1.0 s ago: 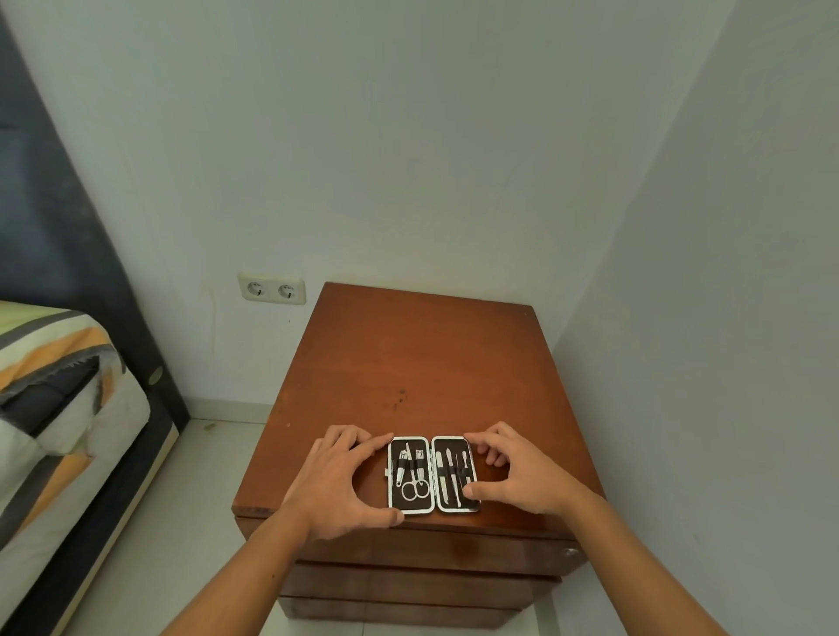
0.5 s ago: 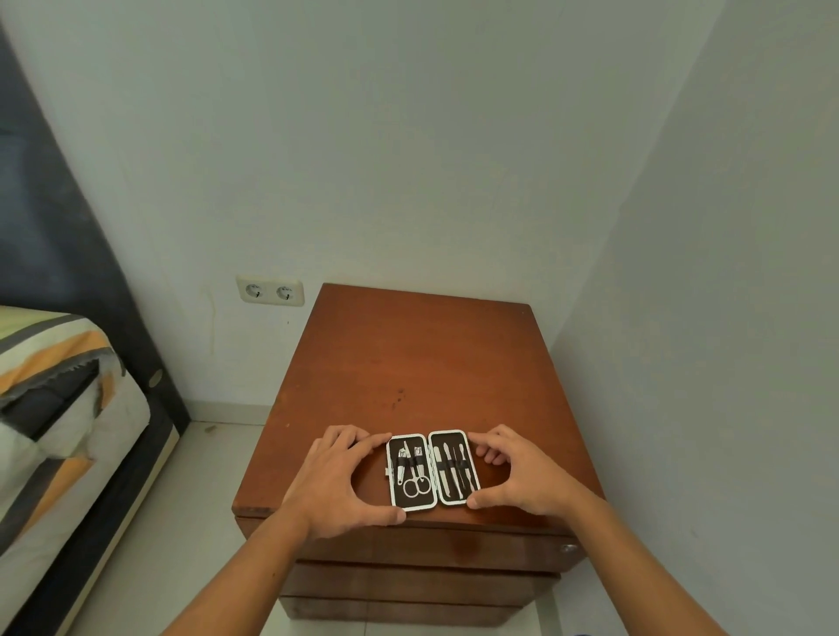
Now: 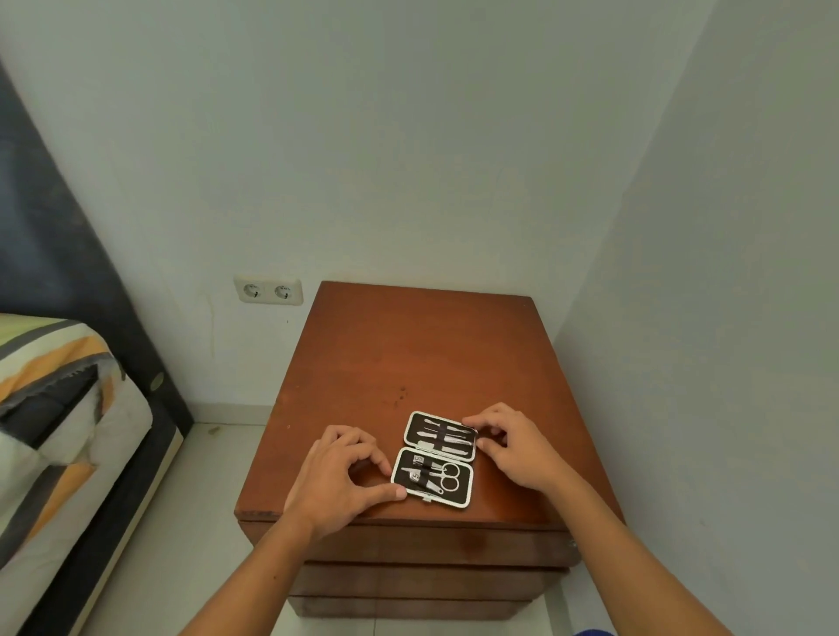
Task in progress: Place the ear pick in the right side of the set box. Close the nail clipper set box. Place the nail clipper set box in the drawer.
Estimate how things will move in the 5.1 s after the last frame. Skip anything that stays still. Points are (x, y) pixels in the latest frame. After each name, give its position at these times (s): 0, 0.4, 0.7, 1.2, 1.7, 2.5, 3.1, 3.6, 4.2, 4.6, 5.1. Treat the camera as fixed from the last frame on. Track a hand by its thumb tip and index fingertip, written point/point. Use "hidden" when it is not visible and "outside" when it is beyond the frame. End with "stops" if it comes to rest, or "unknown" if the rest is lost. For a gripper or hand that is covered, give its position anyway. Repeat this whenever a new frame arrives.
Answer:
wooden nightstand drawer: (413, 543) (413, 543) (413, 543) (413, 543) (413, 543) (413, 543) (427, 554) (428, 589) outside outside outside
left hand: (408, 492)/(387, 470) (409, 499)/(386, 474) (408, 501)/(388, 473) (403, 494)/(390, 482) (400, 494)/(387, 482) (411, 476)/(405, 447) (285, 499)/(262, 474) (271, 541)/(242, 522) outside outside outside
right hand: (479, 441)/(461, 422) (473, 427)/(453, 405) (464, 420)/(451, 409) (474, 463)/(470, 459) (464, 484)/(459, 474) (447, 480)/(447, 447) (560, 511)/(614, 491) (574, 560)/(609, 544) outside outside outside/(648, 633)

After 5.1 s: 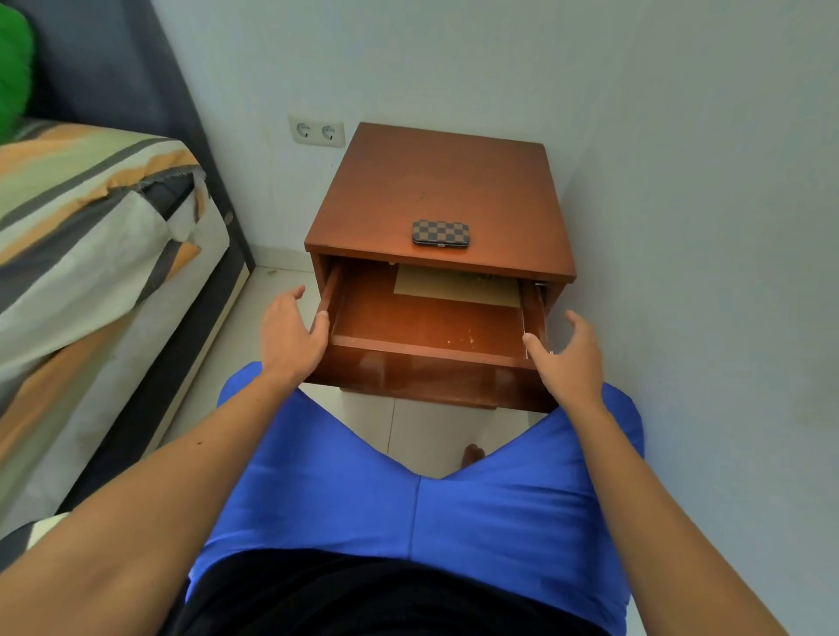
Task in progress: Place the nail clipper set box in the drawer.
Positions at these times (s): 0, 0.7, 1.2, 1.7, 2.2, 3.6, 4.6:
checkered nail clipper set box: (440, 233) (438, 234) (437, 276) (419, 342) (418, 321) hidden hidden
wooden nightstand drawer: (427, 371) (427, 371) (427, 371) (427, 371) (427, 371) (423, 289) (430, 285)
left hand: (321, 311)/(300, 290) (402, 231)/(392, 206) stops
right hand: (528, 334)/(568, 312) (445, 250)/(452, 216) (440, 294)/(442, 260) (424, 357)/(423, 327) (428, 325)/(427, 302) (438, 280)/(459, 253) (461, 232)/(482, 215)

